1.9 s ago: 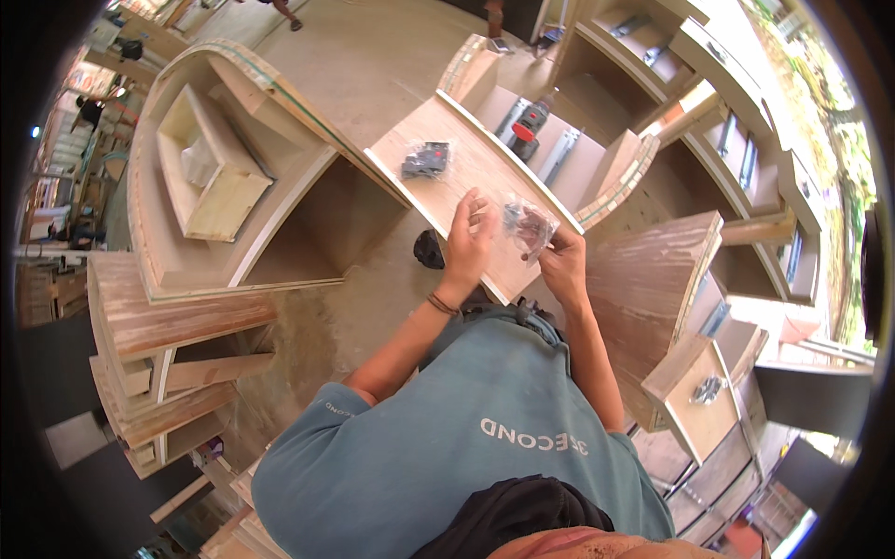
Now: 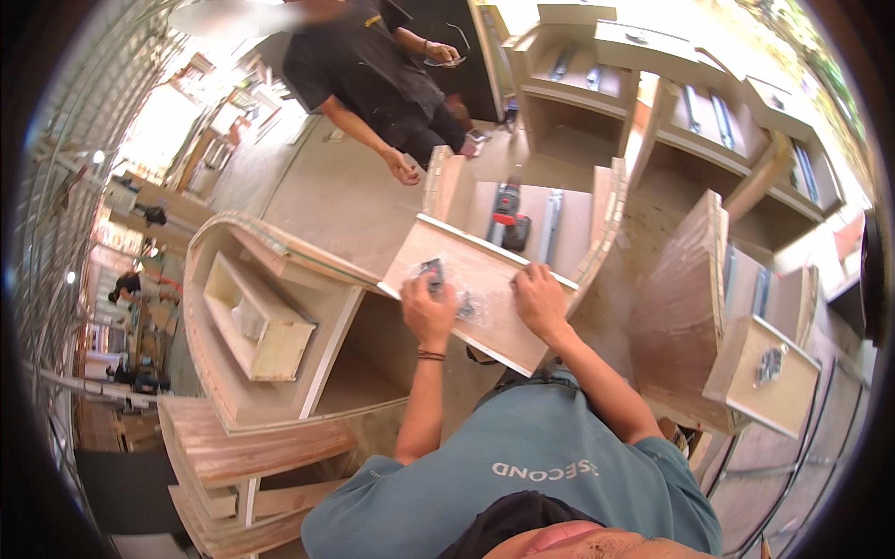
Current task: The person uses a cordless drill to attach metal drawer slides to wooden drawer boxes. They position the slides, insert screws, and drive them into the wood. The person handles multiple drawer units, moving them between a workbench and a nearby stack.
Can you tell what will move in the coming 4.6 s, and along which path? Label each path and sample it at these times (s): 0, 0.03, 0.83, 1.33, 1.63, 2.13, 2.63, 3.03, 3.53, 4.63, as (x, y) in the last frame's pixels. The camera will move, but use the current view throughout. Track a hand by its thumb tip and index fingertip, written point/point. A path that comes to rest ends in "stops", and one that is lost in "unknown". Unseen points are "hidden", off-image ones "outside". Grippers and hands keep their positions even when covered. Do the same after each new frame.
clear plastic bag for slide clips: (429, 274) (431, 276) (390, 247) (462, 269) (575, 317) (610, 363) (636, 393) (630, 382) (580, 383) (545, 324)
left hand: (448, 285)/(433, 273) (449, 282)/(431, 268) (399, 249)/(384, 241) (433, 260)/(452, 249) (549, 290)/(562, 283) (612, 331)/(606, 339) (642, 382)/(630, 381) (637, 374)/(611, 374) (582, 338)/(568, 360) (538, 297)/(539, 311)
right hand: (514, 287)/(519, 285) (514, 287)/(519, 284) (638, 432)/(632, 436) (643, 417)/(640, 422) (635, 323)/(631, 325) (614, 349)/(617, 353) (630, 402)/(634, 409) (614, 389)/(621, 392) (694, 370)/(693, 377) (584, 313)/(578, 303)

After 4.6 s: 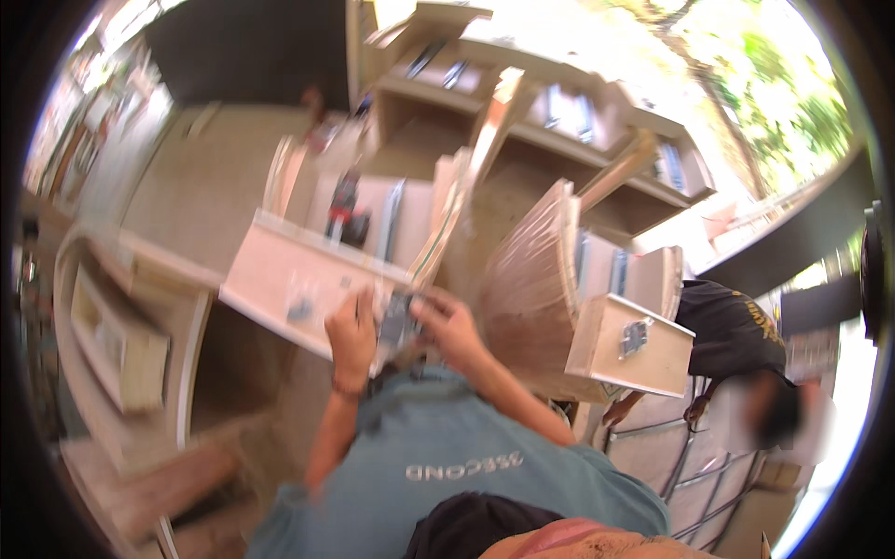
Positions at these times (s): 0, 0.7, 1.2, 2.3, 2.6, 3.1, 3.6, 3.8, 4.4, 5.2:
clear plastic bag for slide clips: (375, 314) (274, 278) (270, 253) hidden hidden hidden hidden hidden hidden hidden
grey drawer slide clip with red tab: hidden hidden (355, 297) (380, 286) (377, 285) (366, 340) (357, 345) stops
grey drawer slide clip with red tab: hidden hidden hidden (343, 293) (343, 293) (343, 293) (343, 293) (340, 293) (387, 290) (384, 293)
left hand: (368, 288)/(371, 301) (237, 267)/(255, 271) (247, 248)/(250, 251) (390, 320)/(372, 296) (391, 311)/(368, 293) (384, 364)/(360, 345) (377, 362)/(350, 349) (361, 344)/(341, 329) (383, 308)/(359, 275) (399, 310)/(365, 290)
right hand: (417, 302)/(413, 292) (367, 280)/(366, 276) (367, 293)/(371, 286) (412, 294)/(418, 284) (405, 292)/(409, 283) (384, 342)/(391, 334) (365, 305)/(362, 280) (356, 299)/(340, 272) (392, 281)/(400, 294) (409, 286)/(408, 277)

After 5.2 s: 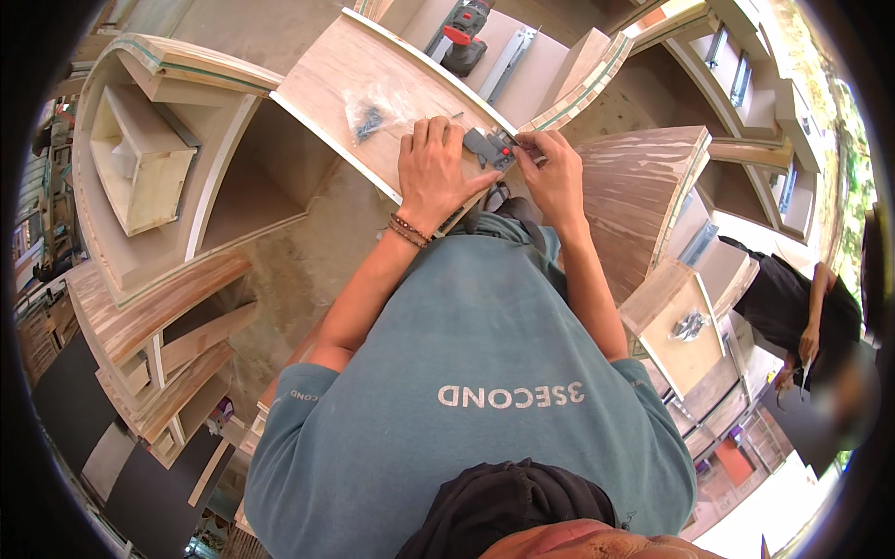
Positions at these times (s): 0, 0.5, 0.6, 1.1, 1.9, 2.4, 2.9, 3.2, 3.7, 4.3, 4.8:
grey drawer slide clip with red tab: (439, 209) (439, 209) (439, 209) (439, 209) (439, 209) (439, 209) (439, 209) (439, 209) (439, 209) (458, 207) (454, 208)
red and grey cordless drill: (464, 32) (464, 32) (464, 32) (464, 32) (481, 26) (633, 93) (550, 231) (557, 242) (567, 259) (548, 295) (495, 351)
small metal screw: (457, 115) (457, 115) (457, 115) (450, 113) (388, 154) (420, 143) (446, 164) (457, 171) (476, 162) (509, 172) (510, 227)
left hand: (496, 171)/(463, 132) (498, 174)/(474, 131) (500, 176)/(477, 132) (457, 123)/(449, 111) (389, 164)/(389, 156) (407, 155)/(418, 135) (431, 160)/(452, 157) (441, 164)/(460, 158) (442, 189)/(447, 164) (447, 236)/(466, 217) (433, 232)/(457, 224)
right hand: (518, 149)/(520, 138) (533, 148)/(529, 138) (533, 148)/(529, 138) (529, 99)/(529, 91) (462, 34)/(469, 18) (595, 121)/(591, 86) (547, 265)/(547, 193) unknown

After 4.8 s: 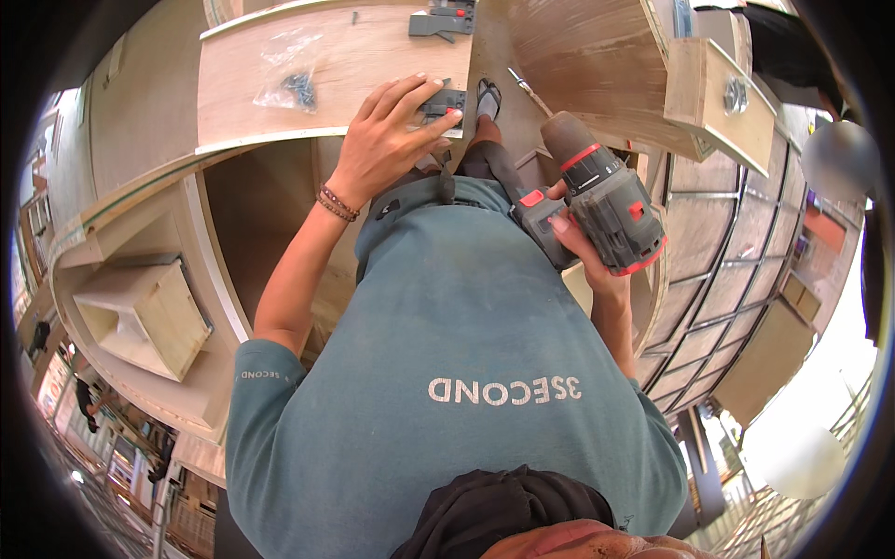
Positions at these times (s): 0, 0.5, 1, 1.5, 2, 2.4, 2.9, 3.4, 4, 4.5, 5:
red and grey cordless drill: (604, 203) (604, 184) (595, 173) (569, 162) (457, 149) (448, 145) (403, 141) (393, 142) (420, 136) (455, 117) (449, 121)
small metal screw: (513, 74) (508, 77) (498, 81) (474, 113) (450, 127) (453, 127) (443, 126) (443, 126) (451, 126) (460, 124) (459, 125)
left hand: (441, 144)/(458, 118) (440, 146)/(449, 126) (436, 145)/(438, 125) (438, 143)/(441, 127) (433, 133)/(444, 124) (433, 131)/(447, 125) stops
right hand: (555, 221)/(564, 187) (553, 213)/(563, 180) (554, 204)/(564, 175) (561, 213)/(567, 143) (547, 186)/(533, 120) (543, 189)/(538, 116) (544, 169)/(524, 104) (542, 169)/(522, 104) (553, 178)/(531, 102) (578, 153)/(562, 86) (570, 157)/(544, 104)

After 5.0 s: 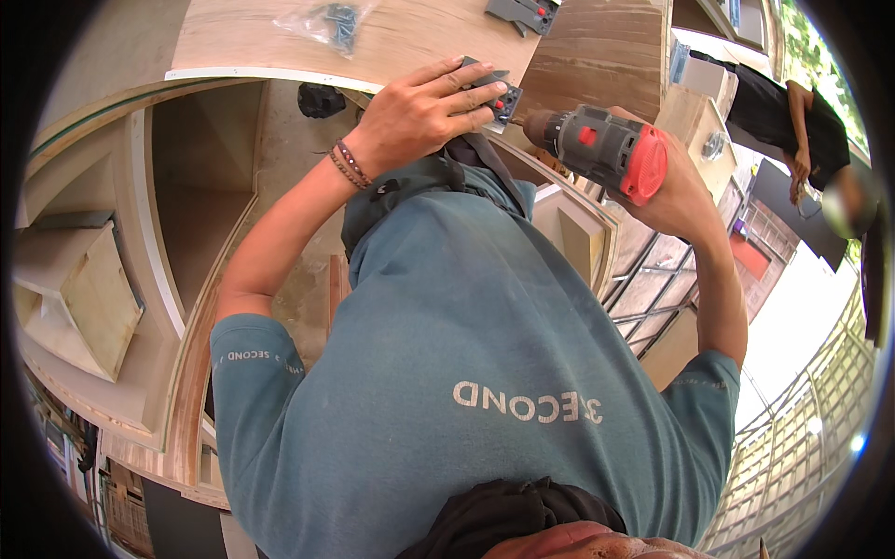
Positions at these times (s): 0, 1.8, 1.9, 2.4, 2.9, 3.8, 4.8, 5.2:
red and grey cordless drill: (601, 148) (580, 150) (577, 148) (574, 135) (586, 134) (597, 128) (646, 155) (638, 155)
small metal screw: (506, 119) hidden hidden hidden hidden (509, 117) (566, 70) (568, 72)
left hand: (467, 122)/(483, 114) (467, 124)/(484, 116) (464, 121)/(482, 115) (456, 116)/(480, 110) (462, 116)/(480, 111) (502, 122)/(502, 109) (474, 124)/(487, 109) (467, 124)/(482, 113)
right hand: (609, 183)/(600, 129) (588, 175)/(580, 129) (586, 173)/(579, 126) (576, 170)/(573, 111) (584, 171)/(587, 121) (599, 176)/(606, 129) (609, 182)/(631, 151) (610, 180)/(627, 151)

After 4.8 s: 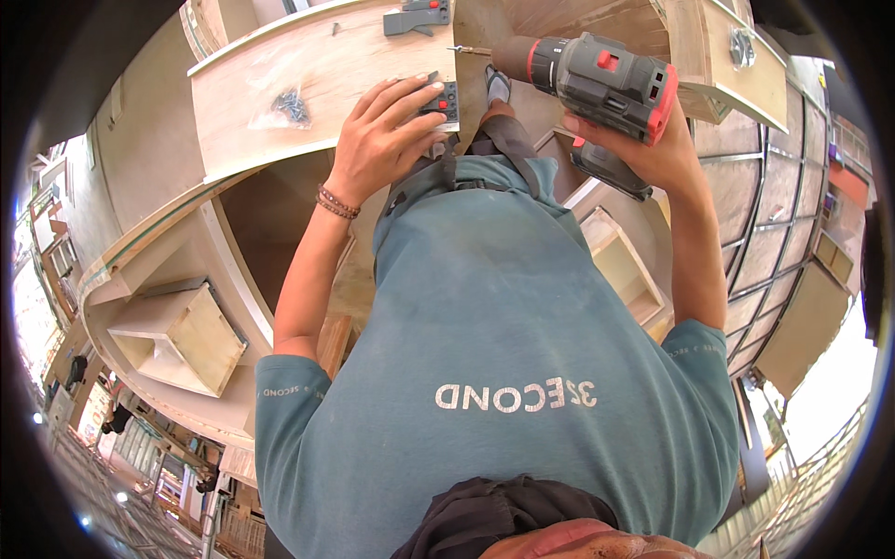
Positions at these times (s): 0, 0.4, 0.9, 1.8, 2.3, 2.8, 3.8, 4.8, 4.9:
red and grey cordless drill: (598, 81) (595, 87) (573, 96) (529, 87) (524, 82) (529, 85) (522, 87) (577, 68) (578, 87)
small metal screw: (453, 49) (458, 49) (459, 86) (441, 102) hidden hidden hidden hidden hidden
left hand: (438, 133)/(438, 115) (434, 135)/(438, 121) (439, 138)/(443, 122) (434, 129)/(447, 120) (436, 130)/(448, 120) (442, 131)/(449, 121) (445, 137)/(451, 123) (412, 78)/(410, 64) (429, 100)/(429, 82)
right hand: (565, 131)/(583, 86) (571, 128)/(584, 89) (572, 135)/(581, 91) (537, 123)/(536, 76) (540, 113)/(529, 59) (542, 117)/(522, 64) (536, 112)/(511, 65) (567, 114)/(552, 47) (572, 133)/(547, 59)

